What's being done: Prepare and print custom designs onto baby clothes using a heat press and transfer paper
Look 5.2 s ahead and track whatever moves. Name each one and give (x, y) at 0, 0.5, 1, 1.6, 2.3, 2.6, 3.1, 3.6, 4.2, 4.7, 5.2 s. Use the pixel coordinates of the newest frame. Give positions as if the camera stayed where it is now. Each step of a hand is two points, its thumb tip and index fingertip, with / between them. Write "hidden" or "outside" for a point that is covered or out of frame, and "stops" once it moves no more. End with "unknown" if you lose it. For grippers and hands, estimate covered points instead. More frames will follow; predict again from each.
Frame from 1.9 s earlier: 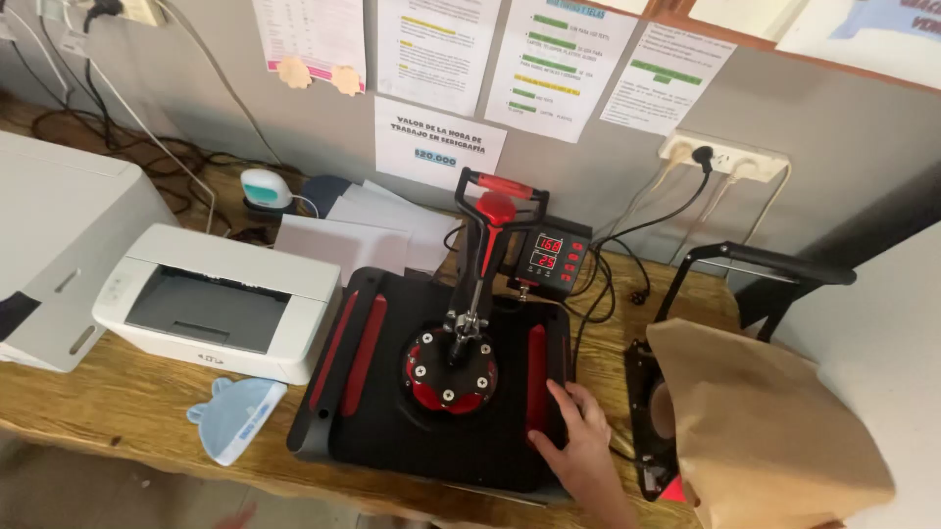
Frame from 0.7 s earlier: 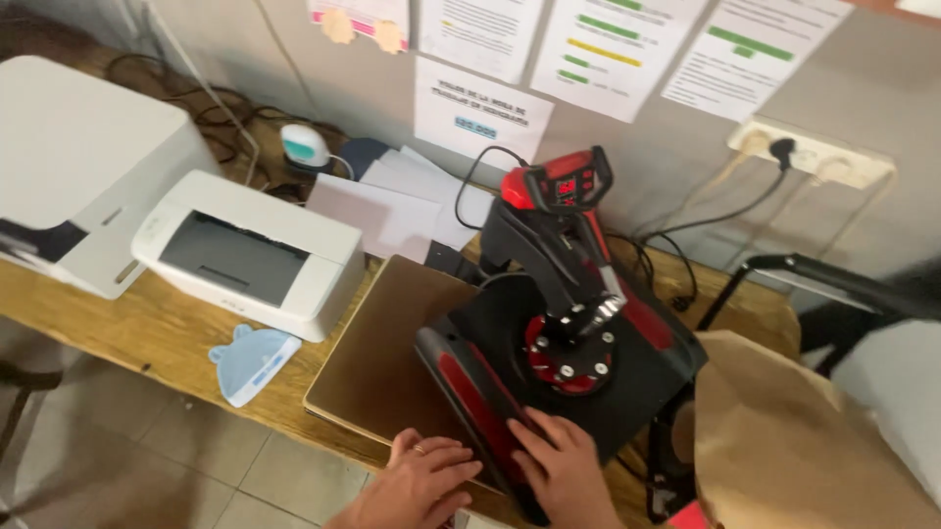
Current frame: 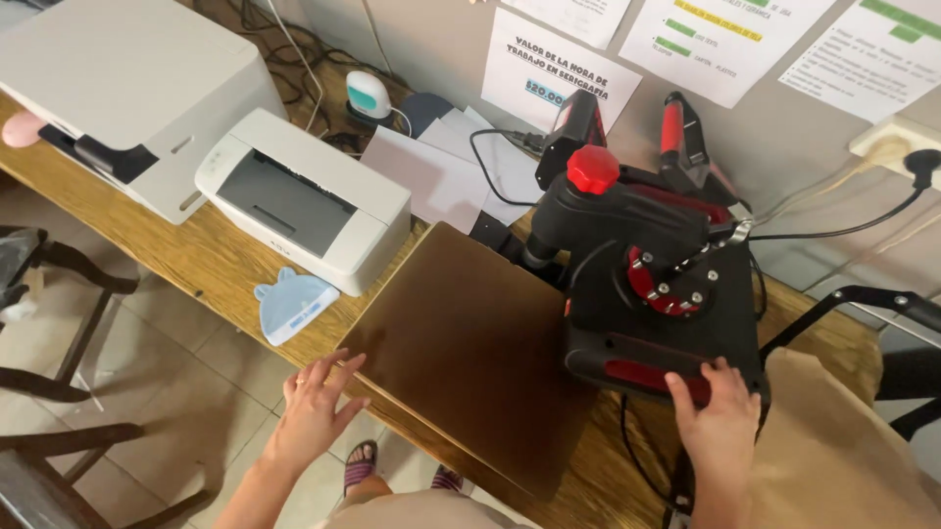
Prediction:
black and red heat press swing head: (665, 291) (668, 270) (660, 272) stops
white paper sheet: (423, 179) (423, 179) (420, 181) (418, 121) (450, 320) (462, 333) (471, 346) (506, 383) (502, 383) (495, 383) (471, 396)
white paper sheet: (473, 159) (473, 159) (473, 159) (457, 120) (461, 346) (460, 340) (458, 330) (453, 334) (449, 332) (447, 330) (455, 310)
left hand: (366, 401)/(362, 361) (332, 347)/(343, 312) (268, 310)/(277, 287) (274, 286)/(288, 262) (380, 306)/(372, 264) (378, 375)/(391, 320) (370, 386)/(388, 371) (372, 331)/(370, 310) (367, 331)/(367, 318) (364, 334)/(371, 308) (371, 368)/(383, 335)
right hand: (674, 380)/(702, 369) (680, 337)/(703, 318) (408, 230)/(426, 204) (427, 163)/(446, 164) (502, 391)/(515, 389) (507, 386)/(516, 381) (531, 418)/(536, 412) (551, 452)/(585, 449) (552, 447)/(591, 446) (549, 444)/(584, 432) (537, 426)/(575, 419)

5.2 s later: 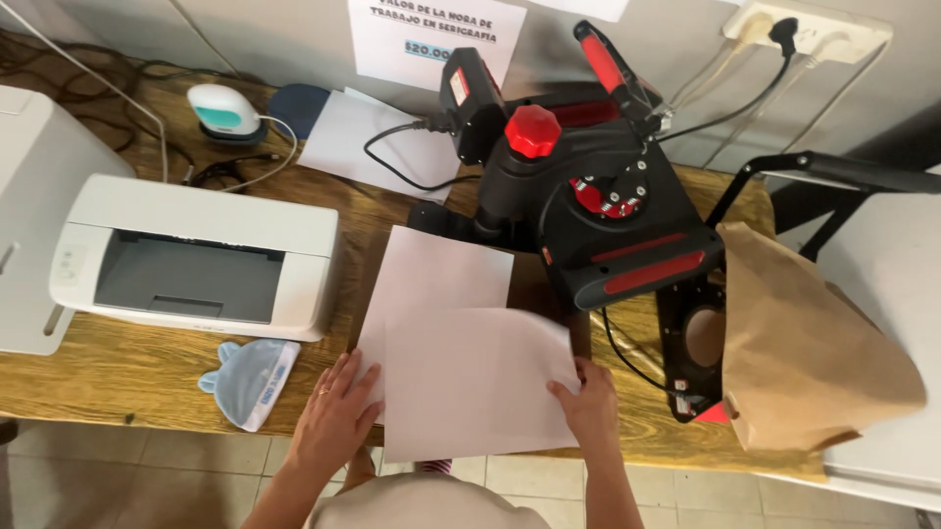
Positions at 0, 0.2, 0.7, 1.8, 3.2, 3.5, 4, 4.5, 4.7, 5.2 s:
white paper sheet: (479, 382) (481, 391) (562, 357) (554, 358) (541, 360) (543, 363) (537, 362) (553, 356) (548, 354) (547, 347)
white paper sheet: (435, 312) (433, 311) (426, 331) (429, 332) (429, 332) (429, 332) (425, 338) (424, 325) (417, 328) (418, 333)
left hand: (378, 406)/(376, 369) (369, 408)/(352, 364) (361, 430)/(352, 385) (357, 425)/(352, 396) (354, 425)/(350, 399) (356, 428)/(350, 404) (407, 449)/(419, 403) (410, 432)/(443, 413) (409, 436)/(437, 415) (418, 439)/(440, 422)
right hand: (553, 383)/(580, 360) (562, 381)/(577, 377) (617, 406)/(626, 407) (615, 410)/(621, 407) (600, 414)/(610, 412) (600, 415)/(609, 413) (621, 390)/(618, 400) (600, 432)/(613, 427) (593, 434)/(607, 428) (588, 446)/(614, 433)

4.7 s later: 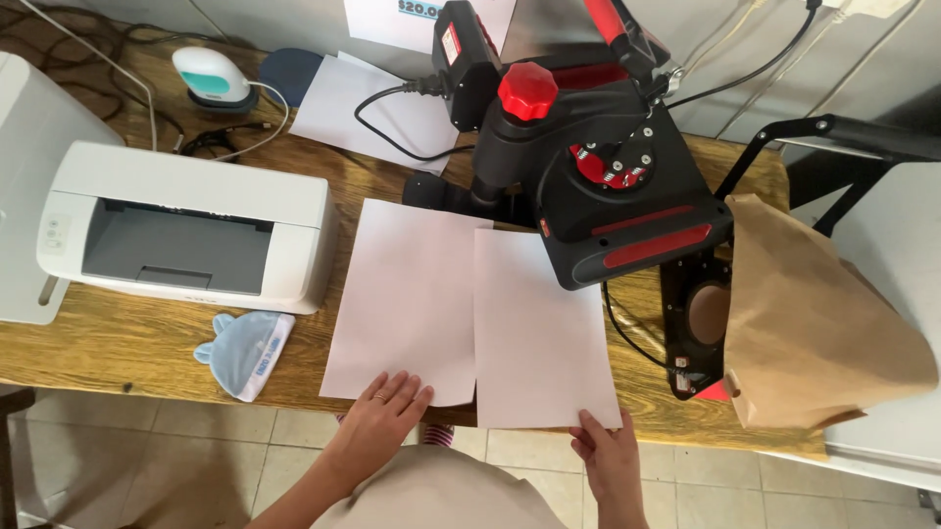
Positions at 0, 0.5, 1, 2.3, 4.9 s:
light blue baby hat with ears: (246, 351) (246, 351) (246, 351) (444, 300) hidden
left hand: (399, 411)/(427, 391) (406, 414)/(429, 397) (229, 369)/(210, 397) (395, 295)/(404, 273) outside
right hand: (585, 412)/(600, 406) (579, 423)/(607, 411) (527, 390)/(550, 370) (474, 307)/(483, 293) unknown

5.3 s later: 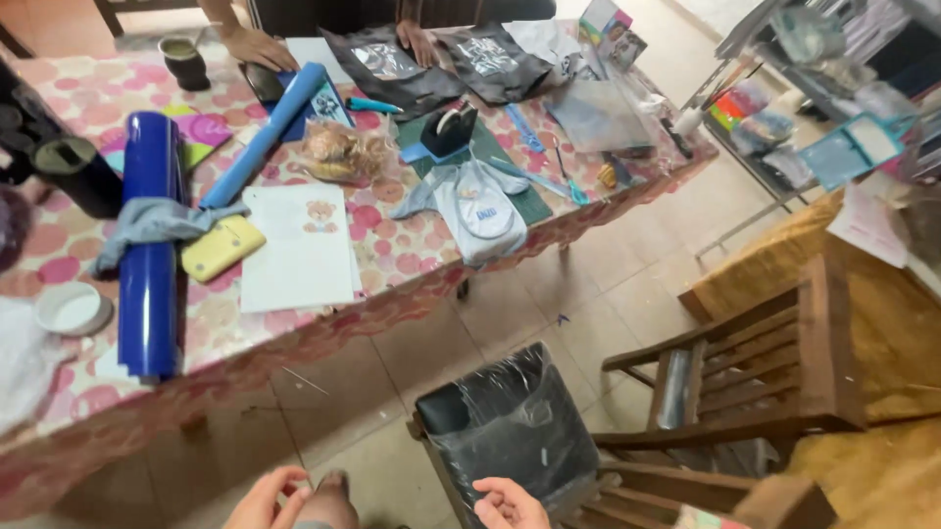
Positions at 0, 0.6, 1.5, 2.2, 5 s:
white and blue ENZO baby bib: (484, 210) (484, 210) (478, 231) (489, 188) outside
left hand: (307, 490)/(307, 476) (265, 321)/(264, 314) (455, 246)/(451, 249) (469, 194)/(470, 194) outside
right hand: (479, 498)/(474, 486) (453, 307)/(453, 297) (499, 248)/(508, 244) (501, 202)/(507, 206) outside

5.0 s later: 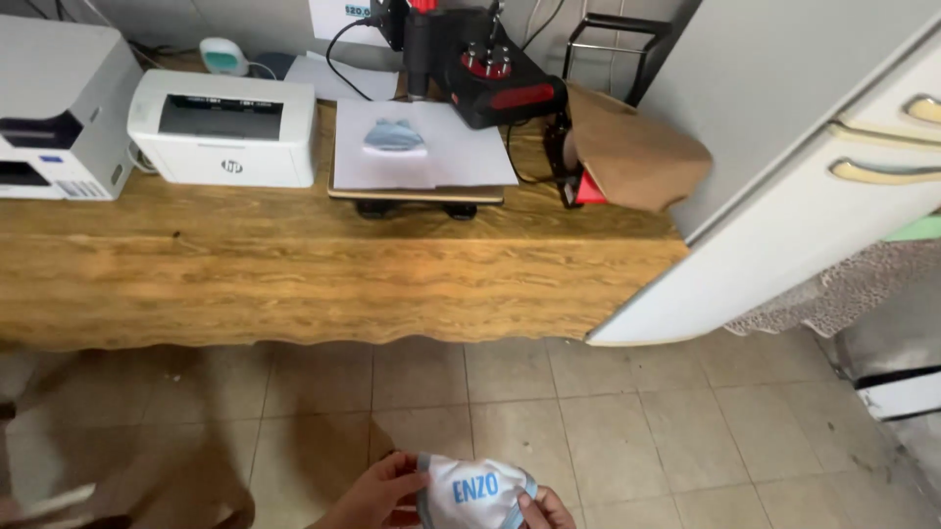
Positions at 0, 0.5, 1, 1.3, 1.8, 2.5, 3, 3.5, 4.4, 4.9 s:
white and blue ENZO baby bib: (473, 492) (463, 300) (387, 260) (380, 248) (378, 249) (347, 278) (336, 273) (322, 274) (409, 146) (458, 145)
left hand: (430, 473)/(432, 467) (424, 287)/(425, 278) (370, 251)/(366, 246) (356, 241)/(354, 238) (354, 240)/(353, 238) (318, 270)/(315, 267) (308, 266)/(306, 261) (296, 263)/(296, 259) (376, 123)/(380, 123) (431, 135)/(426, 136)
right hand: (518, 481)/(512, 479) (504, 293)/(503, 301) (517, 180)/(526, 178) (515, 195)/(520, 191) (514, 196)/(521, 195) (429, 159)/(430, 156) (369, 208)/(376, 179) (358, 214)/(361, 185) (439, 148)/(436, 146) (489, 150)/(489, 146)

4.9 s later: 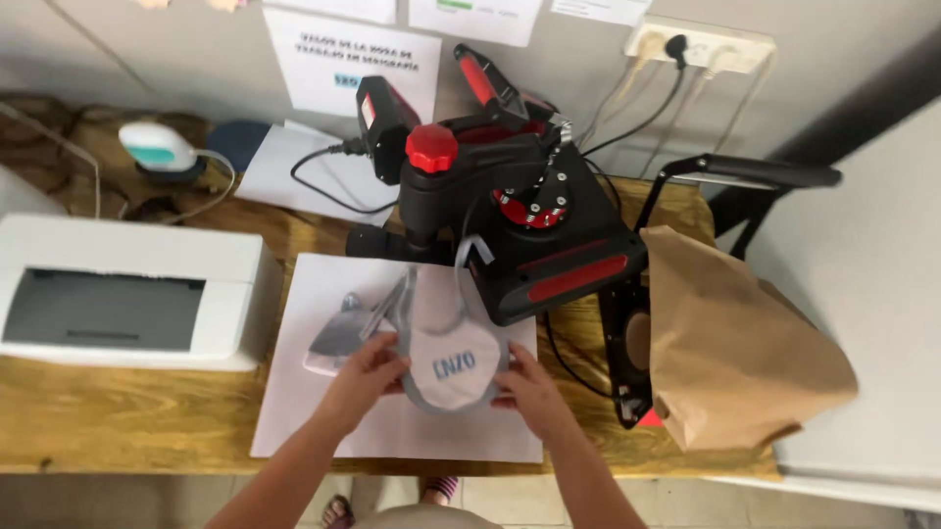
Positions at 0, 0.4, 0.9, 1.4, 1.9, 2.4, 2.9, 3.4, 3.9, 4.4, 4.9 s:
white and blue ENZO baby bib: (451, 357) (474, 372) (480, 377) (479, 369) (477, 369) (478, 368) (461, 348) stops
left hand: (408, 359)/(405, 337) (424, 354)/(418, 332) (438, 276)/(429, 264) (432, 319)/(430, 290) (434, 354)/(431, 330) (424, 342)/(429, 325) (411, 321)/(421, 304) (465, 394)/(451, 338) (486, 392)/(470, 338) (470, 396)/(462, 345) (469, 408)/(469, 358)
right hand: (498, 373)/(501, 342) (522, 394)/(524, 367) (524, 403)/(529, 373) (521, 396)/(531, 362) (520, 390)/(530, 372) (516, 378)/(511, 369) (509, 365)/(505, 351) (481, 376)/(492, 336) (481, 385)/(484, 343) (486, 394)/(483, 353) (483, 404)/(482, 360)

